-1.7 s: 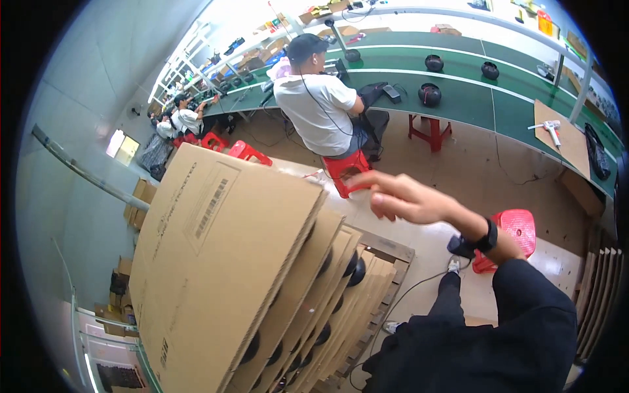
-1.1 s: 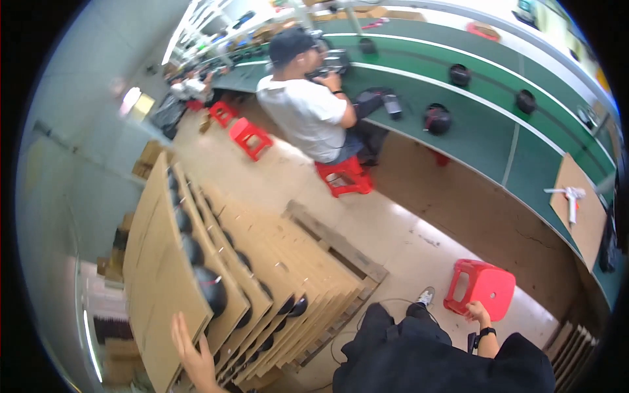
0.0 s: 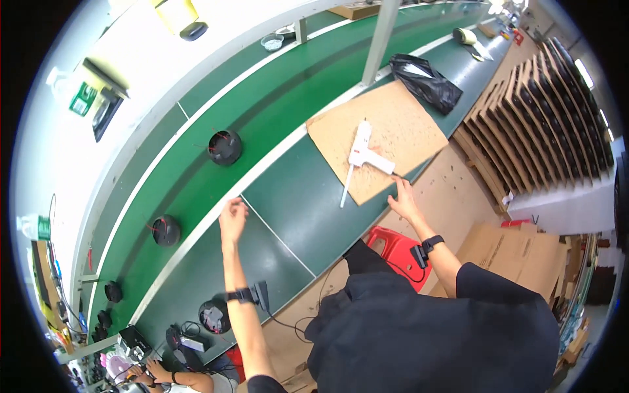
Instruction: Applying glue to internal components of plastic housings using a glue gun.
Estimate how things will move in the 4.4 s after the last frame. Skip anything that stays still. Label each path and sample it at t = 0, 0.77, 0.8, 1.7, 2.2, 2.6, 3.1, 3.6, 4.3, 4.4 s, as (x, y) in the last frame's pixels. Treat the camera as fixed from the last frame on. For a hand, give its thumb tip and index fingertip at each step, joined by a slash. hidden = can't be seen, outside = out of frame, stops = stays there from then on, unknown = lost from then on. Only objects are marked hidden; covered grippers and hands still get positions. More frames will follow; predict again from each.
white hot glue gun: (364, 150) (374, 144) (371, 144) (314, 226) (305, 225) (305, 223) (305, 221) (303, 218) (309, 229) (309, 229)
round black housing with red wires: (225, 147) (245, 195) (247, 202) (285, 217) (290, 220) stops
left hand: (243, 204)/(241, 200) (242, 212)/(224, 206) (247, 218)/(229, 214) (274, 228)/(275, 224) (281, 198)/(282, 198) (276, 202)/(277, 201) (273, 229)/(275, 227) (294, 254)/(294, 256) (276, 214)/(277, 215) (276, 216)/(278, 216)
right hand: (390, 199)/(394, 178) (378, 169)/(376, 166) (375, 170)/(374, 168) (338, 240)/(330, 228) (331, 237)/(328, 224) (329, 235)/(330, 223) (329, 235)/(333, 221) (328, 235)/(329, 222) (335, 238)/(340, 227) (335, 238)/(340, 226)

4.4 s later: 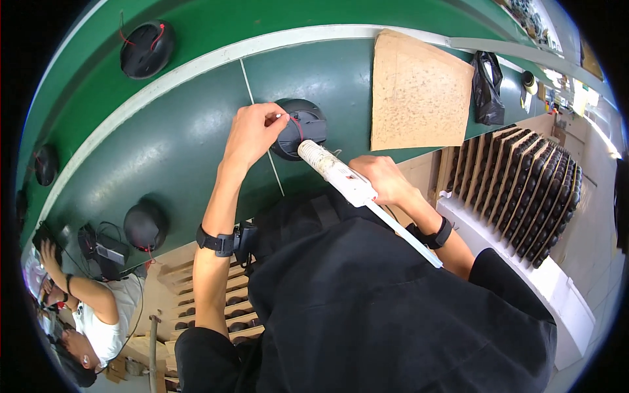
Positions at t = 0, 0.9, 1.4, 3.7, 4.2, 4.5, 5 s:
white hot glue gun: (337, 174) (345, 163) (361, 155) (331, 180) (339, 176) (344, 171) (362, 164)
round black housing with red wires: (298, 129) (295, 129) (297, 129) (373, 103) stops
round black housing with red wires: (146, 50) (146, 50) (146, 50) (320, 141) (314, 140) (309, 139) (312, 135)
left hand: (284, 118)/(283, 117) (262, 152)/(263, 152) (273, 139)/(265, 117) (316, 111)/(316, 107) (290, 146)/(291, 138) (285, 158)/(271, 132) (298, 148)/(283, 117)
right hand: (350, 190)/(360, 177) (360, 185)/(364, 173) (372, 177)/(370, 162) (355, 193)/(348, 176) (360, 190)/(356, 175) (363, 189)/(356, 172) (375, 189)/(369, 168)

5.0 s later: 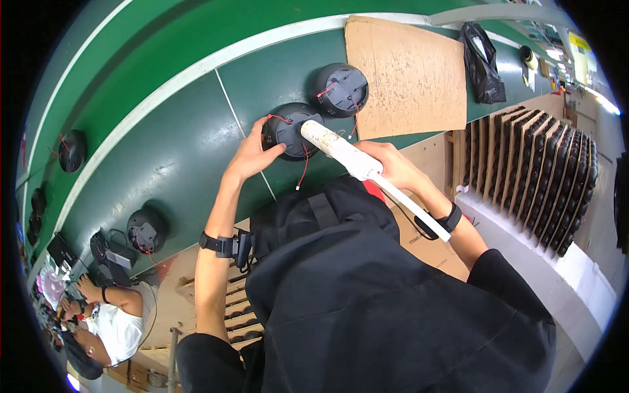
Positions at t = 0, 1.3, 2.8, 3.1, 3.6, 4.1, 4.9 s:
white hot glue gun: (341, 151) (323, 171) (394, 154) (416, 160) (421, 158) (398, 154) (324, 203)
round black housing with red wires: (293, 131) (289, 129) (293, 127) (289, 99) (289, 92) stops
round black housing with red wires: (72, 150) (72, 150) (72, 150) (72, 150) (84, 129) (188, 147) (277, 179)
left hand: (281, 145)/(266, 119) (270, 115)/(266, 128) (292, 158)/(265, 106) (299, 127)/(260, 85) (109, 123)/(90, 123) (211, 146)/(201, 135) (270, 159)/(271, 153)
right hand: (358, 176)/(351, 156) (349, 182)/(339, 168) (397, 187)/(391, 162) (408, 192)/(411, 162) (409, 194)/(408, 169) (394, 192)/(386, 166) (345, 216)/(337, 200)

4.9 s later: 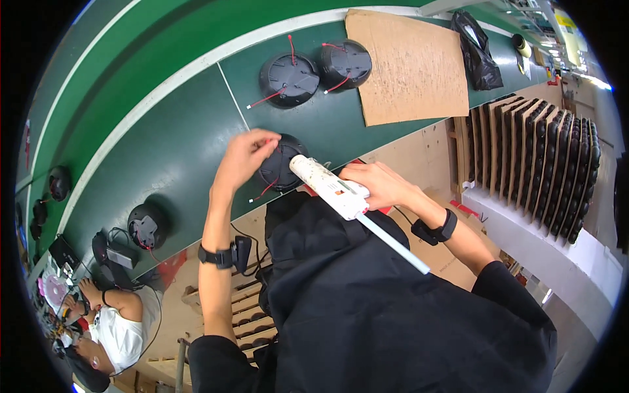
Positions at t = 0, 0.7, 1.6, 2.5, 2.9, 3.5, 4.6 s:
white hot glue gun: (330, 188) (318, 185) (321, 203) (327, 191) (338, 170) (389, 147) (293, 155)
round black housing with red wires: (281, 162) (282, 163) (281, 161) (281, 160) (285, 158) (293, 152) (293, 152)
round black housing with red wires: (59, 183) (59, 183) (59, 183) (59, 183) (59, 183) (62, 170) (206, 134)
left hand: (273, 145)/(275, 140) (266, 151)/(268, 149) (268, 152)/(265, 158) (251, 187)/(251, 177) (288, 190)/(259, 146) (81, 134)/(79, 136) (201, 141)/(191, 130)
right hand: (353, 201)/(344, 184) (341, 199)/(336, 183) (347, 209)/(338, 195) (350, 207)/(338, 188) (362, 191)/(358, 181) (394, 177)/(388, 164) (312, 182)/(301, 163)

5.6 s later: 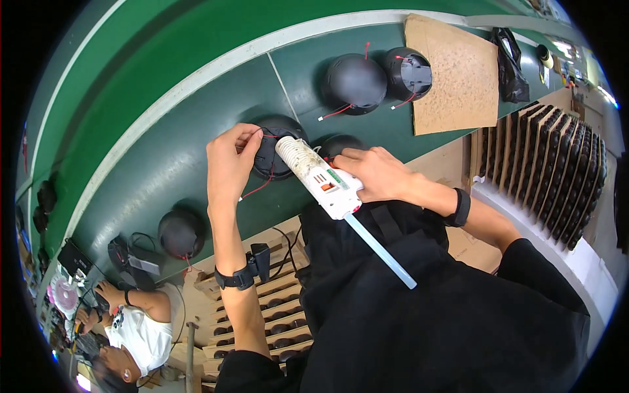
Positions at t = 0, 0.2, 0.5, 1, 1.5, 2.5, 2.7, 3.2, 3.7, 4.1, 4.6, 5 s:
white hot glue gun: (319, 178) (323, 174) (324, 174) (322, 196) (325, 192) (329, 159) (408, 130) (443, 74) (453, 83) stops
round black housing with red wires: (407, 74) (407, 74) (407, 74) (407, 74) (407, 74) (407, 74) (407, 74) (407, 74) (407, 74) (415, 67) (366, 87) (351, 77)
round black housing with red wires: (355, 84) (355, 84) (355, 84) (355, 84) (355, 84) (355, 84) (355, 84) (355, 84) (355, 84) (355, 84) (343, 87) (335, 89)
round black housing with red wires: (342, 151) (342, 151) (342, 151) (342, 151) (342, 151) (342, 151) (342, 151) (342, 151) (342, 151) (343, 158) (344, 167) (345, 174)
round black housing with red wires: (277, 146) (276, 147) (275, 146) (277, 144) (273, 145) (277, 145) (280, 140) (312, 175) (351, 177) stops
left hand: (259, 134)/(256, 130) (256, 139)/(255, 132) (247, 143)/(240, 134) (257, 153)/(255, 160) (248, 170)/(247, 177) (283, 177)/(237, 138) (293, 166)/(243, 126) (327, 205)/(266, 162) (359, 209)/(311, 180) (334, 219)/(290, 207) (340, 197)/(291, 176) (348, 190)/(302, 162)
right hand: (354, 188)/(340, 167) (357, 187)/(344, 166) (359, 187)/(344, 167) (358, 202)/(341, 183) (363, 199)/(345, 179) (361, 176)/(356, 163) (421, 159)/(415, 141) (441, 94)/(450, 80) (399, 106)/(405, 57) (406, 94)/(419, 38) (375, 112)/(368, 45) (372, 107)/(371, 51)

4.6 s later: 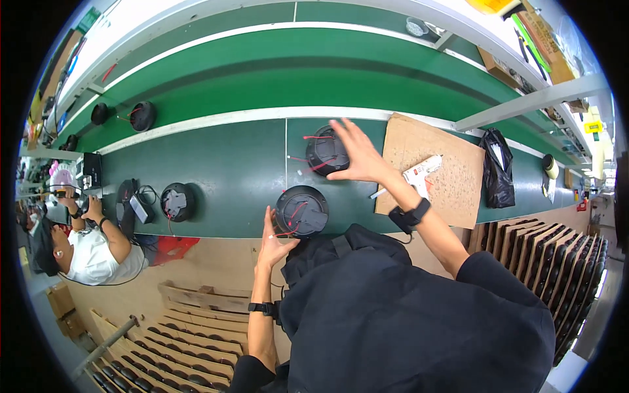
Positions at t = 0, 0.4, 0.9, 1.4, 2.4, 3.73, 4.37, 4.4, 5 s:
round black housing with red wires: (328, 150) (336, 153) (337, 148) (338, 140) (278, 164) hidden hidden hidden outside
round black housing with red wires: (328, 159) (327, 163) (328, 156) (329, 150) (282, 184) outside outside outside outside
round black housing with red wires: (305, 216) (305, 220) (309, 215) (311, 208) hidden outside outside outside outside
round black housing with red wires: (301, 211) (302, 210) (310, 209) (311, 204) (248, 326) hidden outside outside outside
left hand: (297, 241)/(268, 206) (306, 238)/(279, 199) (324, 220)/(284, 201) (327, 216)/(286, 196) (284, 312)/(249, 316) outside outside outside outside
right hand: (335, 173)/(336, 122) (346, 182)/(357, 139) (330, 173)/(342, 146) (334, 167)/(340, 140) (311, 205)/(289, 181) unknown

